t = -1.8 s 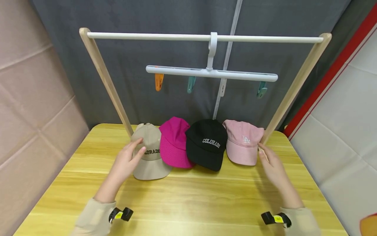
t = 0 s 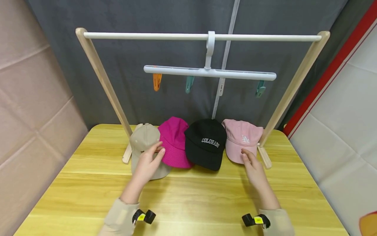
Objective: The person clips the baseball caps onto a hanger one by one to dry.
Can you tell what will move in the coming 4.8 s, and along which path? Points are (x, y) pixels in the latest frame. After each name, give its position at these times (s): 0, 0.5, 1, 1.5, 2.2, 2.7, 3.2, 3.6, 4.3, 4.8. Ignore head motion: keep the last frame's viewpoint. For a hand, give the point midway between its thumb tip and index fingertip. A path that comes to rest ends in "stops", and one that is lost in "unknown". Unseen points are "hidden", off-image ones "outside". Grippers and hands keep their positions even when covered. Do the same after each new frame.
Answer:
left hand: (163, 147) (167, 149) (169, 149) (172, 149) (177, 149) (179, 148) (182, 148) (183, 148) (185, 148) (187, 150)
right hand: (244, 153) (241, 155) (238, 156) (235, 157) (231, 158) (228, 158) (228, 158) (226, 158) (224, 158) (222, 159)

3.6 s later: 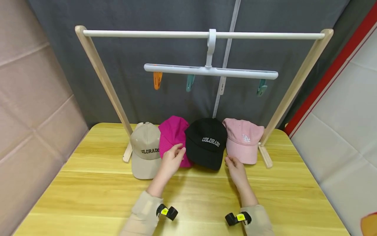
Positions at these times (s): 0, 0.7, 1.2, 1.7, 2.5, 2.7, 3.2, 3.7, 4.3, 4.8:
left hand: (184, 147) (185, 147) (187, 149) (189, 150) (189, 151) stops
right hand: (227, 158) (224, 157) (222, 158) (219, 160) stops

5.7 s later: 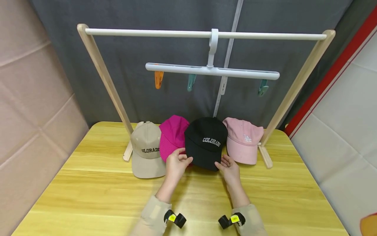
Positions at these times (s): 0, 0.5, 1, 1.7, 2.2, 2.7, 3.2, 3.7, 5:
black Colorado baseball cap: (206, 143) (205, 143) (205, 143) (205, 142) (205, 141) (207, 141) (210, 140) stops
right hand: (219, 159) (219, 160) (217, 160) (217, 159) (218, 157) (220, 157) (222, 156) (224, 157) (226, 155)

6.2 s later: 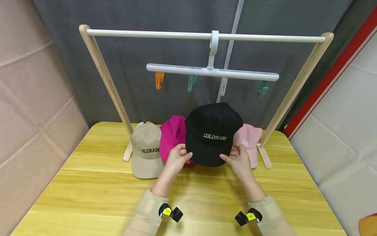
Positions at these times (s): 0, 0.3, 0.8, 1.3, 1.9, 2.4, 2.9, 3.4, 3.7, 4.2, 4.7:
right hand: (227, 151) (228, 149) (227, 149) (227, 148) (227, 147) (231, 141) (239, 125) (240, 109) (238, 99) (235, 90) (232, 83)

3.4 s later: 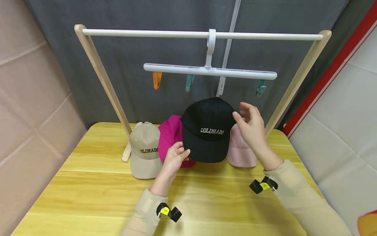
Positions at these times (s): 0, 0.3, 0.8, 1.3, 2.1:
right hand: (238, 108) (236, 98) (233, 88) (230, 82) (224, 79)

